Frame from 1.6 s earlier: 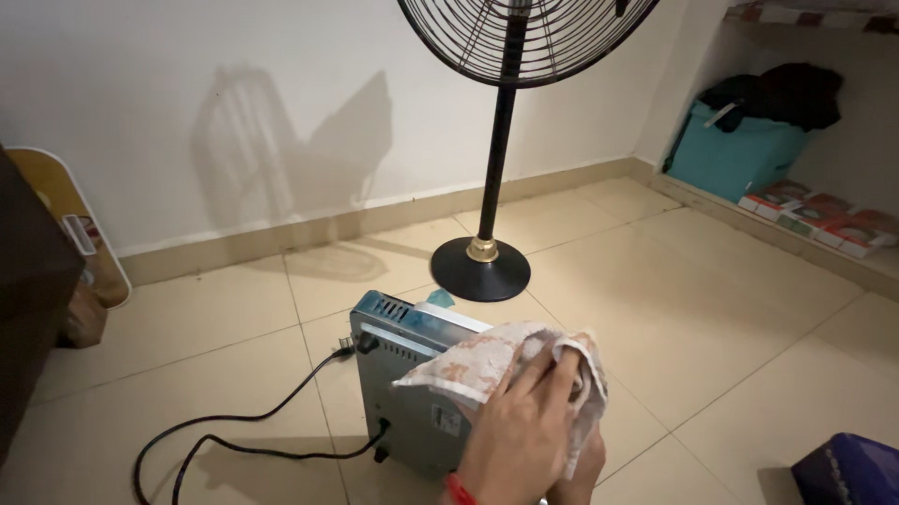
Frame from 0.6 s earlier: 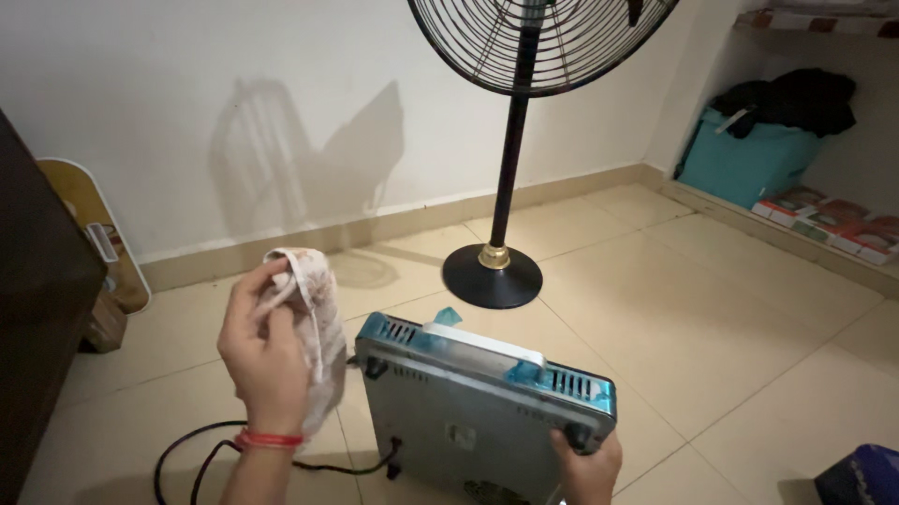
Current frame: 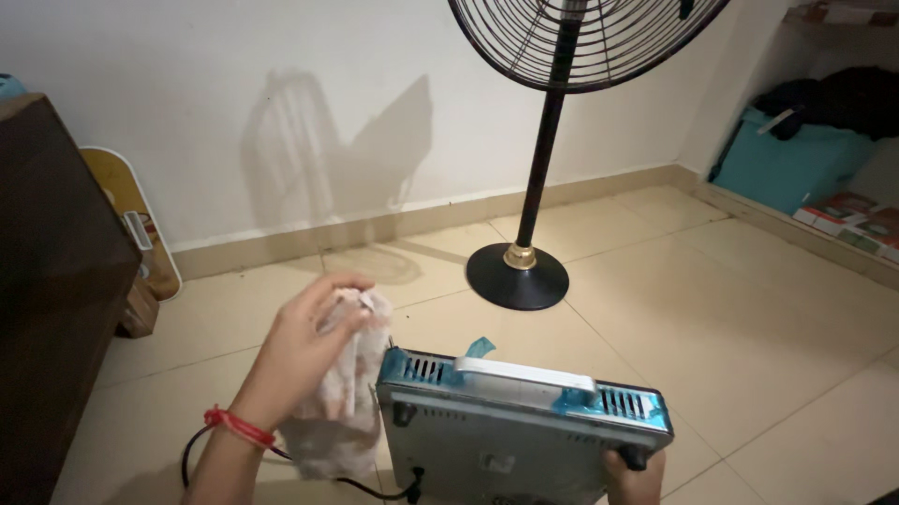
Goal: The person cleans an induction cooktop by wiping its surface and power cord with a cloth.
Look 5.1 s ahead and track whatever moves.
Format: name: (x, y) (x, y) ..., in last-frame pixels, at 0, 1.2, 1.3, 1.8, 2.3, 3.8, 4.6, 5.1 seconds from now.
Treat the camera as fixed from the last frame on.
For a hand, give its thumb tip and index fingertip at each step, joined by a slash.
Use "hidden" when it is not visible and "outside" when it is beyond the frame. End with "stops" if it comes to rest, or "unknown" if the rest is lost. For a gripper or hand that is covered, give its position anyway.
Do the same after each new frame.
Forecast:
black and blue induction cooktop: (517, 442) (521, 435) (525, 434) (508, 423) (495, 428) (506, 461) (512, 448) (504, 451)
white patterned cloth: (344, 379) (327, 394) (332, 431) (345, 469) (396, 484) outside outside outside
left hand: (365, 314)/(372, 287) (358, 392)/(374, 345) (381, 414)/(393, 344) (408, 437)/(391, 370) (445, 484)/(403, 427) (451, 455)/(456, 440) (488, 446)/(471, 446) (432, 472)/(432, 477)
right hand: (606, 449)/(620, 414) (613, 442)/(622, 406) (616, 432)/(626, 405) (616, 392)/(617, 376) (559, 380)/(562, 357) (512, 389)/(500, 337) (512, 394)/(511, 326) (522, 382)/(513, 328)

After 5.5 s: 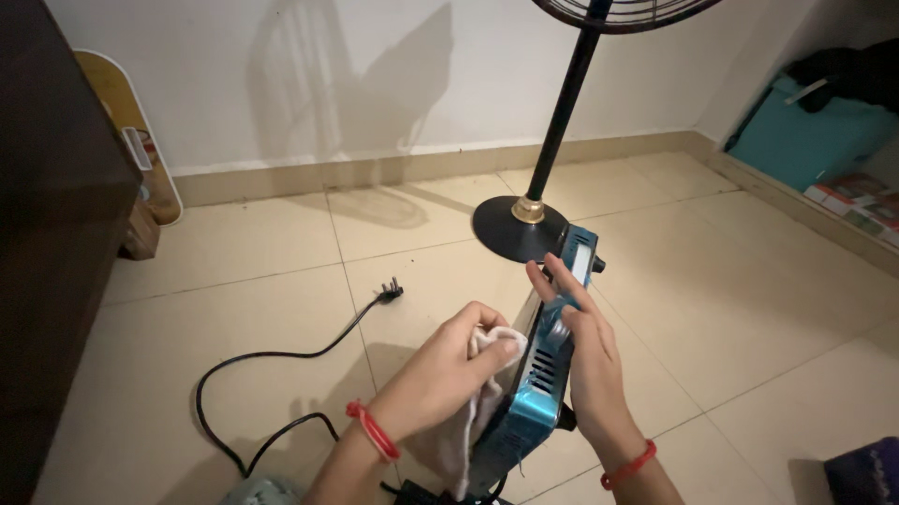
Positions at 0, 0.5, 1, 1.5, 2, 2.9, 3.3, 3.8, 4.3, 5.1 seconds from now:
white patterned cloth: (475, 400) (489, 381) (487, 391) (471, 420) (471, 437) (471, 441) (445, 435) (458, 452) (466, 465) (477, 457)
left hand: (511, 340)/(502, 340) (540, 337)/(522, 331) (533, 343)/(513, 333) (524, 369)/(504, 353) (521, 398)/(505, 385) (505, 428)/(485, 413) (473, 412)/(463, 397) (479, 437)/(473, 424) (487, 445)/(478, 438) (491, 443)/(486, 431)

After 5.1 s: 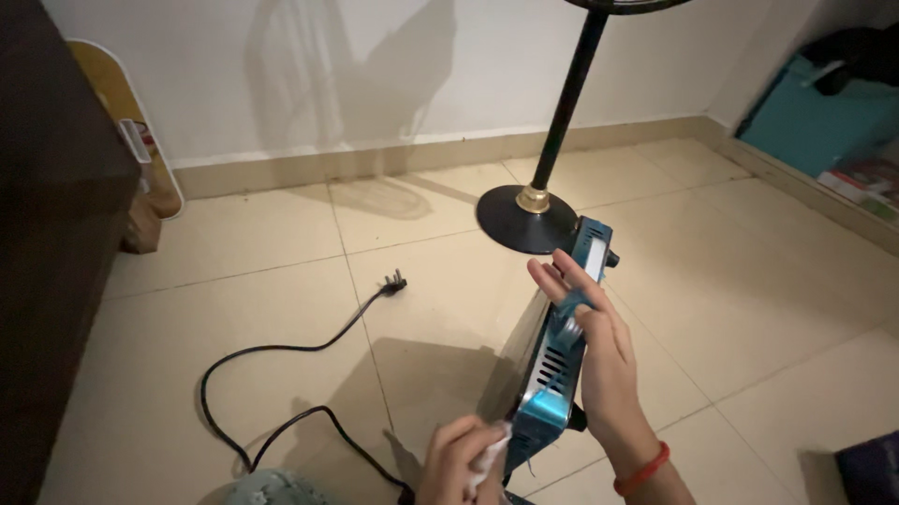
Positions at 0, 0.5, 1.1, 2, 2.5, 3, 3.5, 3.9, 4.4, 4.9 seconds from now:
white patterned cloth: (485, 460) (473, 473) (480, 464) (486, 456) (490, 453) (499, 445) (505, 442) (344, 450) (322, 450) (509, 443)
left hand: (499, 445)/(494, 434) (491, 447)/(486, 439) (491, 445)/(489, 435) (502, 438)/(493, 430) (508, 437)/(496, 428) (512, 427)/(501, 420) (519, 426)/(507, 417) (304, 391)/(285, 375) (302, 414)/(288, 398) (524, 415)/(517, 401)

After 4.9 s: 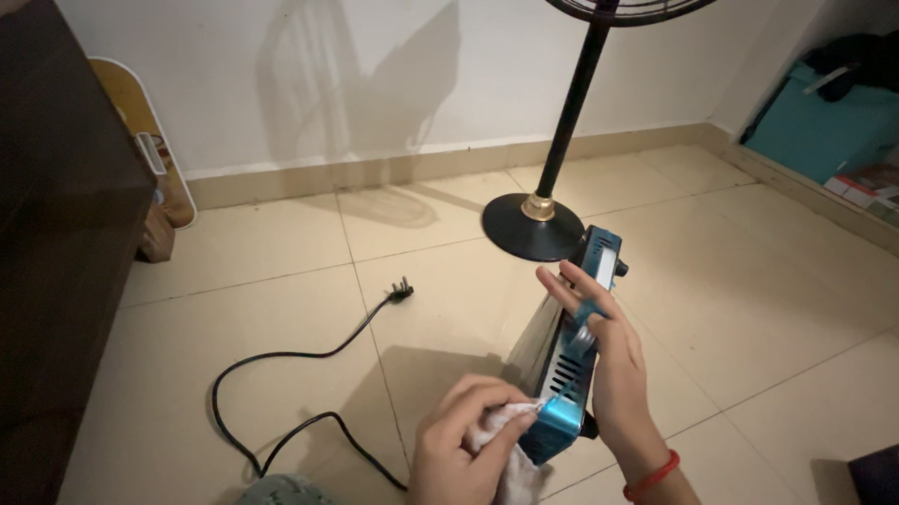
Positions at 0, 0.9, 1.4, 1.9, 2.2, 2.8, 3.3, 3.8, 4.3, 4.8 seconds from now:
black and blue induction cooktop: (553, 369) (555, 382) (549, 380) (562, 384) (549, 384) (539, 376) (555, 374) (563, 341) (540, 374) (543, 331)
white patterned cloth: (508, 442) (552, 354) (513, 342) (560, 352) (484, 356) (413, 456) (495, 364) (543, 398) (524, 286) (539, 390)
left hand: (523, 415)/(517, 401) (571, 348)/(574, 340) (511, 322)/(509, 316) (560, 342)/(556, 334) (477, 322)/(472, 319) (404, 395)/(423, 385) (510, 388)/(512, 378) (516, 413)/(542, 388) (494, 298)/(516, 276) (528, 401)/(542, 383)
right hand: (597, 320)/(563, 269) (597, 325)/(561, 266) (602, 328)/(567, 266) (601, 329)/(569, 267) (610, 332)/(575, 268) (596, 320)/(564, 262) (590, 317)/(568, 265) (584, 319)/(600, 262) (585, 322)/(582, 266) (569, 316)/(559, 258)

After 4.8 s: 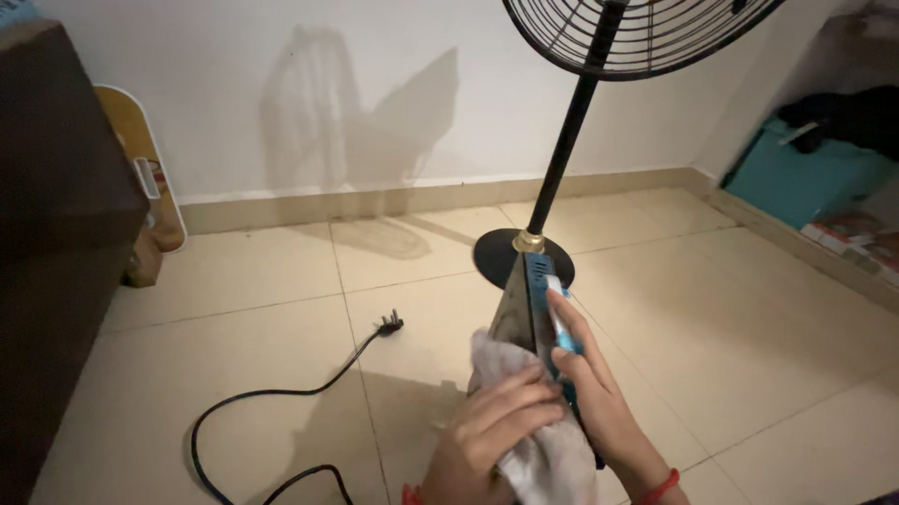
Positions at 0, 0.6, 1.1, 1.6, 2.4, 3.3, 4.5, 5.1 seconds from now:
black and blue induction cooktop: (537, 368) (546, 369) (524, 387) (519, 366) (522, 392) (523, 411) (519, 391) (524, 390)
white patterned cloth: (534, 428) (532, 414) (462, 303) (510, 403) (525, 403) (507, 364) (509, 281) (461, 297)
left hand: (523, 439)/(537, 421) (525, 398)/(538, 380) (441, 311)/(442, 288) (542, 442)/(547, 422) (516, 373)/(524, 349) (523, 351)/(520, 321) (495, 298)/(505, 263) (485, 294)/(492, 273)
right hand: (562, 353)/(552, 296) (561, 354)/(548, 298) (555, 356)/(540, 297) (554, 358)/(533, 299) (552, 361)/(531, 300) (549, 360)/(525, 297) (557, 366)/(524, 315) (555, 370)/(525, 298)

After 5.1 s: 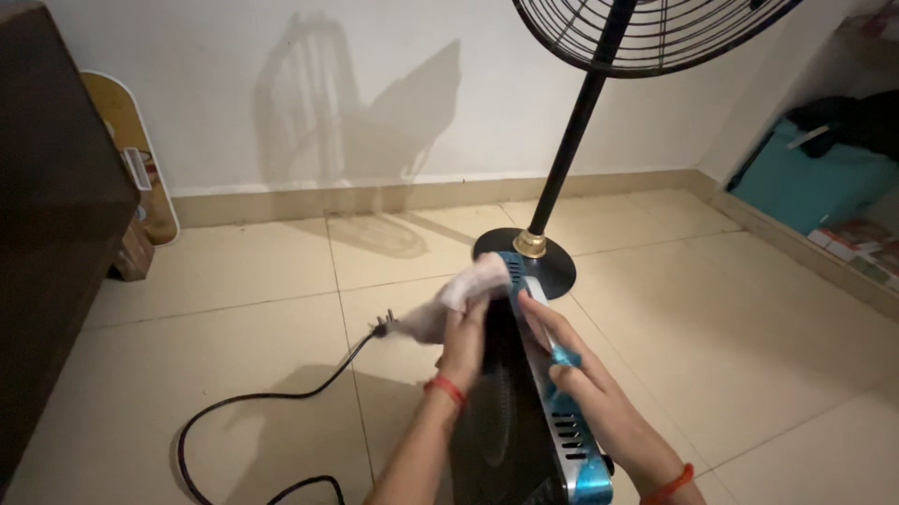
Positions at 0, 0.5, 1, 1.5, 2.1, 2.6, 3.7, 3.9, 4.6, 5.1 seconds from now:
black and blue induction cooktop: (520, 400) (505, 389) (513, 386) (509, 388) (567, 401) (582, 407) (535, 404) (526, 404) (519, 410) (526, 394)
white patterned cloth: (457, 297) (443, 400) (471, 466) (418, 460) (427, 451) (431, 438) (397, 381) (395, 374) (390, 372) (442, 333)
left hand: (482, 295)/(489, 273) (495, 411)/(493, 380) (484, 433)/(481, 415) (436, 436)/(431, 434) (462, 440)/(450, 429) (443, 450)/(435, 446) (417, 405)/(403, 401) (413, 395)/(402, 394) (411, 384)/(397, 386) (451, 353)/(446, 350)
right hand: (554, 380)/(523, 301) (544, 366)/(539, 284) (532, 352)/(549, 311) (537, 345)/(566, 332) (648, 374)/(653, 355) (683, 361)/(676, 358) (649, 400)/(637, 415) (633, 401)/(618, 410) (620, 422)/(612, 432) (525, 434)/(535, 408)

